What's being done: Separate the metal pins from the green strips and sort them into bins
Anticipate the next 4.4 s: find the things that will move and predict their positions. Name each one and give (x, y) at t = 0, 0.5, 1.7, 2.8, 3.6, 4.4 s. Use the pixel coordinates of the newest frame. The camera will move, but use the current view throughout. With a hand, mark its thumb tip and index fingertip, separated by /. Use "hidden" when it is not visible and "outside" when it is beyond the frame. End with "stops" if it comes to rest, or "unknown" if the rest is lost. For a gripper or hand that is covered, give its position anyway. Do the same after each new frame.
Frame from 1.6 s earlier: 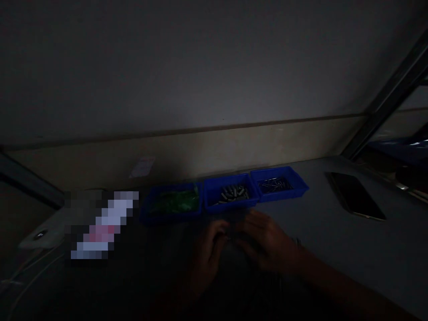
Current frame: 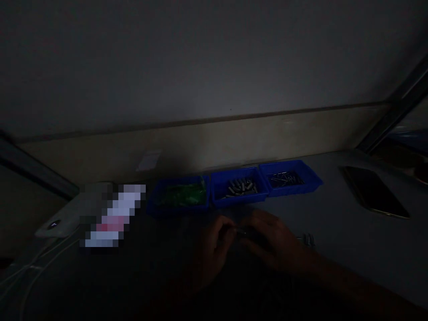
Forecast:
small metal pin: hidden hidden hidden (243, 244) (239, 230) (238, 231)
left hand: (234, 229)/(238, 232) (236, 231)/(237, 232) (257, 280)/(258, 267) (244, 255)/(248, 250) (238, 237)/(239, 230) (236, 234)/(239, 234)
right hand: (244, 240)/(240, 232) (244, 236)/(242, 234) (271, 191)/(263, 184) (263, 199)/(262, 190) (244, 235)/(243, 237) (243, 237)/(242, 235)

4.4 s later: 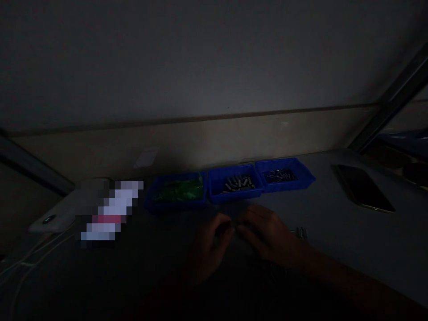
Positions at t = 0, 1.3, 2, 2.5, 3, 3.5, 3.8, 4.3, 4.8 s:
small metal pin: hidden hidden hidden (238, 230) (235, 225) (234, 221) (233, 227) (249, 200) hidden
left hand: (232, 228)/(235, 229) (247, 256)/(247, 252) (244, 254)/(244, 254) (228, 224)/(232, 230) (231, 227)/(235, 224) (230, 225)/(233, 220) (230, 224)/(232, 227) (238, 234)/(242, 234) (248, 255)/(260, 238)
right hand: (239, 230)/(238, 229) (259, 183)/(264, 181) (250, 200)/(254, 185) (236, 237)/(233, 230) (237, 230)/(235, 234) (239, 228)/(237, 230) (237, 237)/(232, 227) (251, 208)/(244, 195) (263, 186)/(259, 173)

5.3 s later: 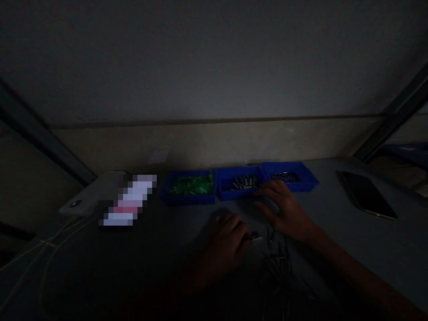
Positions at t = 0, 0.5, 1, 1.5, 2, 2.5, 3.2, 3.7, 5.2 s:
small metal pin: (255, 236) (252, 235) (248, 233) (245, 222) (244, 218) (244, 216) (244, 211) (252, 203) (244, 206)
left hand: (250, 239)/(250, 241) (247, 236)/(248, 238) (247, 237)/(250, 233) (239, 220)/(242, 225) (239, 219)/(241, 220) (241, 216)/(242, 215) (241, 213)/(241, 214) (252, 207)/(250, 205) (246, 208)/(244, 214)
right hand: (258, 203)/(254, 195) (255, 232)/(250, 225) (254, 235)/(255, 234) (249, 228)/(248, 224) (247, 226)/(246, 221) (248, 218)/(249, 227) (246, 217)/(244, 211) (254, 203)/(252, 205) (248, 212)/(247, 208)

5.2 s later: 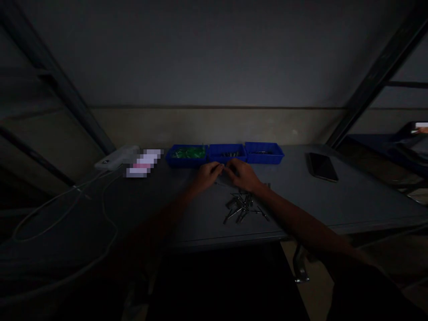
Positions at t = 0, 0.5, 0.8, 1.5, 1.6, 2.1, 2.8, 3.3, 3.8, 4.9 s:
left hand: (224, 166)/(223, 173) (224, 184)/(225, 186) (216, 185)/(216, 186) (220, 175)/(223, 175) (221, 173)/(223, 173) (219, 166)/(220, 165) (249, 219)/(252, 185) (247, 193)/(246, 179) (235, 182)/(233, 176) (224, 178)/(221, 174)
right hand: (225, 169)/(226, 168) (238, 152)/(241, 153) (243, 150)/(246, 152) (237, 157)/(238, 156) (234, 158)/(235, 157) (225, 170)/(223, 171) (245, 159)/(245, 164) (259, 175)/(260, 181) (230, 168)/(229, 174) (256, 148)/(253, 153)

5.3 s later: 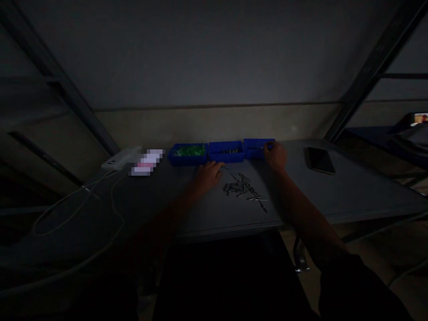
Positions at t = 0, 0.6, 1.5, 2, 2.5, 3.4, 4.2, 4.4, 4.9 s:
left hand: (222, 172)/(224, 165) (218, 163)/(220, 167) (219, 160)/(221, 166) (228, 186)/(227, 180) (223, 184)/(227, 179) (219, 165)/(221, 161) (221, 163)/(222, 168) (230, 179)/(229, 170) (231, 183)/(232, 180)
right hand: (265, 145)/(267, 144) (223, 168)/(221, 167) (225, 160)/(228, 167) (269, 141)/(265, 149) (256, 145)/(256, 151) (223, 167)/(223, 168) (225, 160)/(226, 160) (238, 150)/(241, 150) (239, 151)/(241, 149)

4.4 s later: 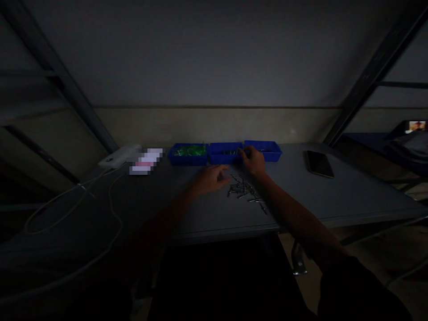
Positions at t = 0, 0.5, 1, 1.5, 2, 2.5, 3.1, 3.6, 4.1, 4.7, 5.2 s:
left hand: (230, 180)/(229, 171) (231, 185)/(233, 181) (231, 184)/(233, 180) (226, 167)/(227, 162) (222, 163)/(224, 161) (221, 161)/(220, 164) (221, 161)/(222, 163) (227, 176)/(230, 171) (232, 184)/(234, 184) (229, 184)/(229, 184) (226, 182)/(227, 183)
right hand: (239, 151)/(242, 151) (240, 152)/(242, 150) (240, 152)/(240, 150) (234, 159)/(233, 153) (224, 164)/(224, 166) (223, 165)/(223, 164) (223, 165)/(223, 163) (237, 153)/(238, 153) (240, 148)/(241, 145) (239, 146)/(240, 148) (238, 151)/(238, 153)

